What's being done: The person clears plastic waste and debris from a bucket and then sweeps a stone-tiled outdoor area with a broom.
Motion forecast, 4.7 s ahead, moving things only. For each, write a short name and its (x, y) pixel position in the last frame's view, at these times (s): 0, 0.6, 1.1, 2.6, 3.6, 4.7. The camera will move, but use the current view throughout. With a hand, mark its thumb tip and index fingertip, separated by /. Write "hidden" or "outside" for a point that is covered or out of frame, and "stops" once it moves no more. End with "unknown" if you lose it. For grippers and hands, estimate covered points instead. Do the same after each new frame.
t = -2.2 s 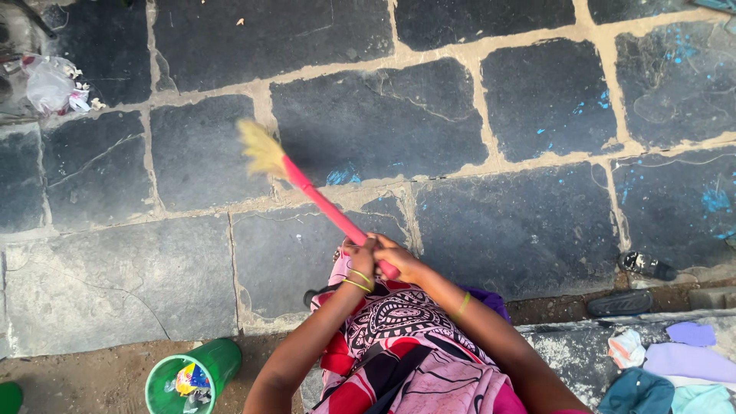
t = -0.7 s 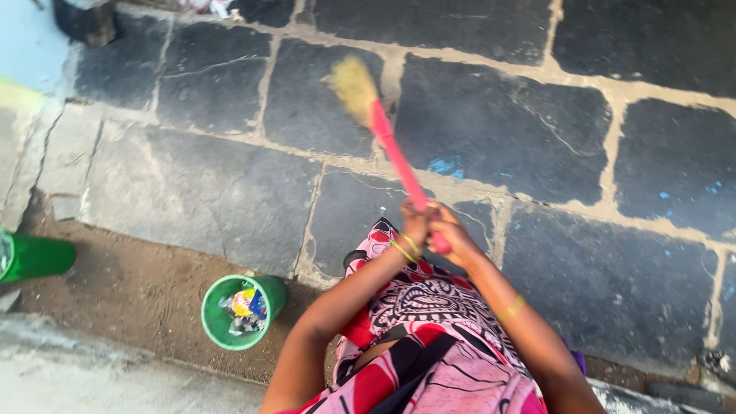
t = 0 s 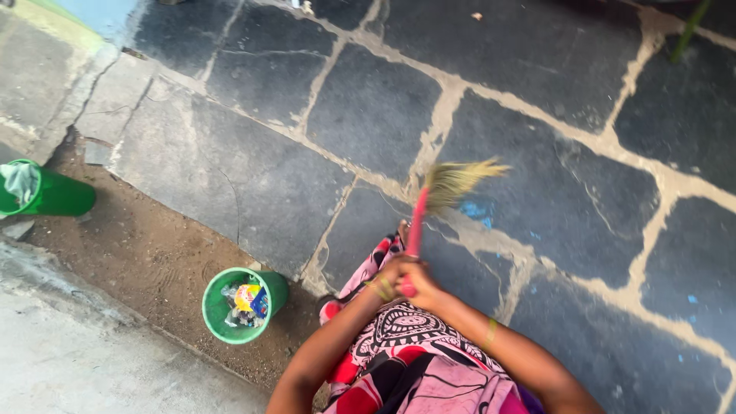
pink-handled grass broom: (422, 207) (383, 96) (492, 144) (459, 77) (443, 18) outside
left hand: (416, 258)/(421, 258) (410, 172)/(396, 162) (463, 191)/(459, 185) (441, 125)/(446, 121) (424, 108)/(423, 91) outside
right hand: (399, 265)/(397, 265) (407, 185)/(412, 165) (444, 191)/(446, 190) (418, 123)/(421, 120) (402, 101)/(413, 93) outside

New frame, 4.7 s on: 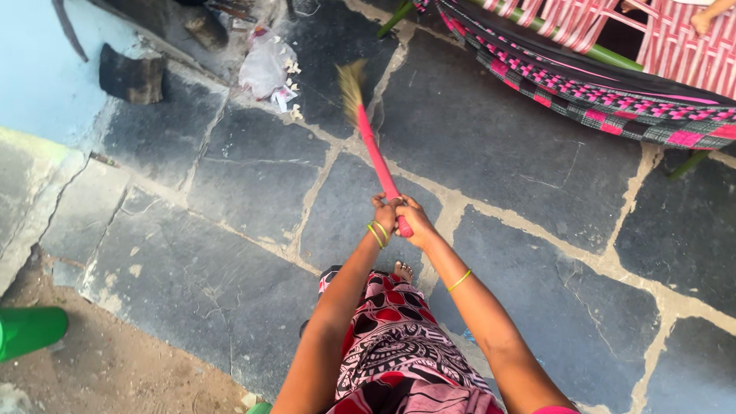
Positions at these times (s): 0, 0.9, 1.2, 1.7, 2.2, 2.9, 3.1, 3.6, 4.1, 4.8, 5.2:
pink-handled grass broom: (373, 147) (297, 272) (234, 254) (259, 316) (231, 252) (183, 230) (209, 179) (208, 151) (238, 185) (227, 183) (249, 204)
white plastic bag and paper scraps: (268, 67) (268, 67) (268, 67) (268, 67) (268, 67) (268, 67) (268, 67) (172, 38) (240, 43) stops
left hand: (400, 197)/(387, 193) (312, 313)/(315, 302) (302, 329)/(275, 301) (330, 332)/(323, 318) (278, 329)/(273, 298) (246, 255)/(248, 243) (265, 219)/(267, 209) (261, 216)/(260, 201) (289, 246)/(297, 236) (243, 279)/(261, 262) (243, 272)/(255, 264)
right hand: (395, 211)/(395, 194) (295, 339)/(296, 330) (288, 362)/(294, 322) (306, 367)/(307, 350) (259, 362)/(272, 318) (234, 277)/(237, 260) (246, 235)/(252, 221) (235, 238)/(245, 210) (259, 258)/(271, 232) (206, 296)/(242, 267) (197, 271)/(214, 262)

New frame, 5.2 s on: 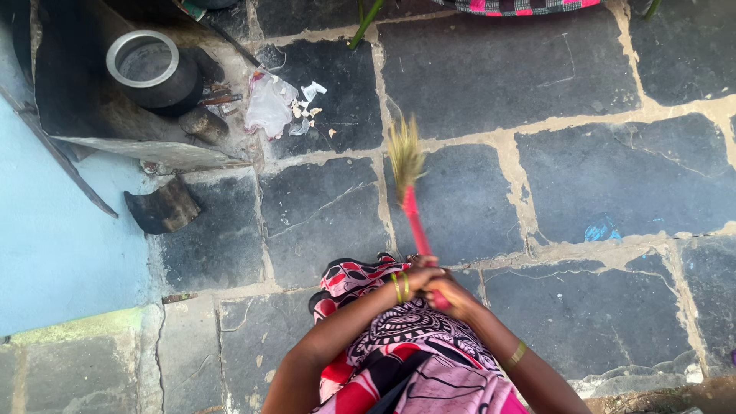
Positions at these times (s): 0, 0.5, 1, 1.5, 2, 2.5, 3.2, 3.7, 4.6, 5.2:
pink-handled grass broom: (412, 209) (350, 192) (398, 200) (328, 201) (404, 196) (352, 204) (421, 206) (360, 214) (556, 325) (417, 303)
left hand: (443, 270)/(441, 260) (385, 244)/(377, 235) (424, 268)/(421, 247) (367, 249)/(360, 238) (430, 267)/(427, 248) (380, 257)/(376, 244) (437, 277)/(436, 260) (386, 269)/(383, 257) (539, 397)/(545, 376) (453, 369)/(446, 353)
right hand: (421, 286)/(421, 274) (375, 264)/(374, 244) (405, 286)/(414, 264) (360, 269)/(360, 249) (413, 288)/(423, 264) (367, 277)/(369, 258) (418, 296)/(431, 275) (375, 292)/(384, 270) (518, 412)/(535, 389) (450, 407)/(446, 371)

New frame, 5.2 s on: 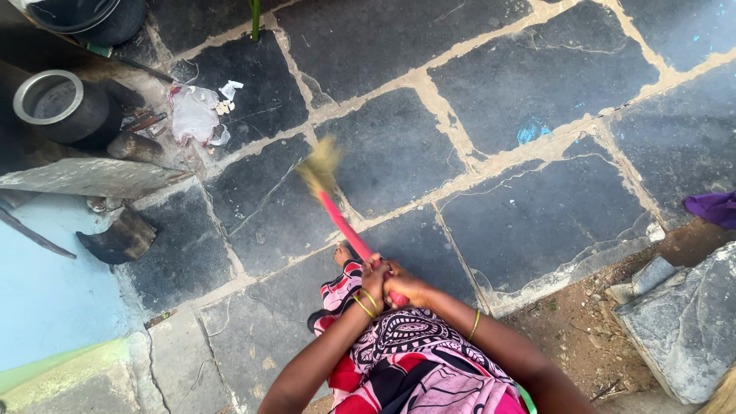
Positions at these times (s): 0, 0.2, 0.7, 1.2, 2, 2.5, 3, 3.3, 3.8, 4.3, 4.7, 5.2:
pink-handled grass broom: (335, 213) (335, 210) (481, 218) (377, 215) (501, 227) (396, 218) (410, 212) (469, 252) (335, 270) (383, 290) (435, 329) (317, 289)
left hand: (387, 264)/(379, 253) (399, 261)/(390, 250) (491, 272)/(493, 269) (412, 264)/(412, 259) (502, 286)/(505, 275) (425, 269)/(424, 258) (447, 279)/(445, 267) (470, 309)/(469, 300) (369, 322)/(365, 314) (416, 369)/(413, 352) (427, 385)/(429, 374) (361, 335)/(357, 328)
right hand: (385, 291)/(380, 266) (402, 289)/(395, 256) (466, 298)/(480, 278) (405, 300)/(409, 274) (478, 309)/(497, 286) (416, 306)/(419, 275) (443, 318)/(451, 282) (439, 331)/(453, 314) (354, 361)/(361, 331) (394, 413)/(413, 371) (391, 400)/(404, 389) (353, 378)/(360, 340)

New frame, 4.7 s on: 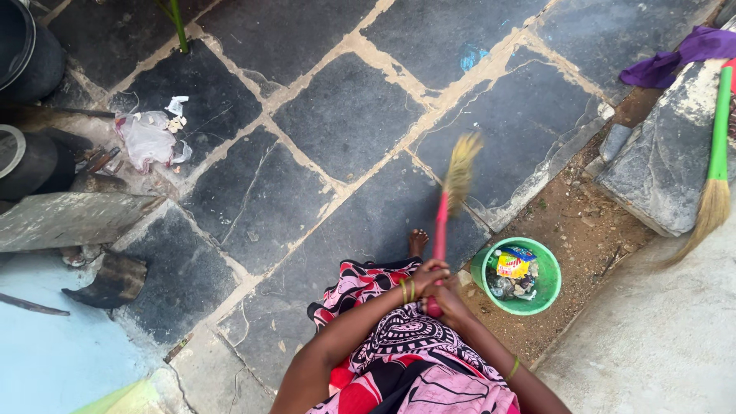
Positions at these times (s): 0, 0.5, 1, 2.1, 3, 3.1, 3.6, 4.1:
pink-handled grass broom: (443, 219) (323, 219) (448, 149) (481, 117) (460, 92) (431, 83) (460, 50) (536, 73)
left hand: (452, 271)/(452, 264) (378, 251)/(372, 247) (480, 218)/(473, 210) (522, 184)/(511, 177) (482, 144)/(477, 138) (463, 135)/(456, 132) (501, 120)/(495, 114) (532, 130)/(531, 126)
right hand: (425, 292)/(434, 282) (384, 282)/(378, 253) (475, 246)/(478, 220) (529, 205)/(526, 178) (471, 162)/(471, 148) (461, 151)/(457, 138) (503, 133)/(505, 111) (516, 122)/(522, 120)

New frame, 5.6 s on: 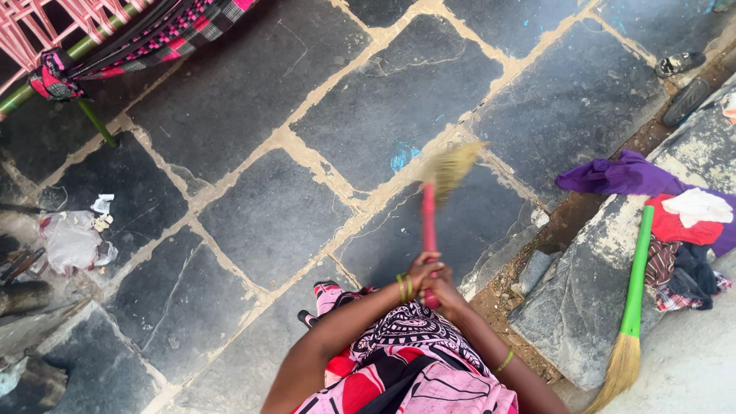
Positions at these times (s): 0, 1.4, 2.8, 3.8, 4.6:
pink-handled grass broom: (429, 214) (422, 150) (472, 99) (536, 63) (464, 68)
left hand: (446, 262)/(444, 251) (446, 196)/(442, 189) (500, 143)/(495, 136) (549, 123)/(544, 113) (501, 130)/(475, 126)
right hand: (421, 282)/(432, 266) (429, 216)/(435, 203) (484, 162)/(482, 156) (543, 132)/(545, 119) (514, 145)/(508, 125)

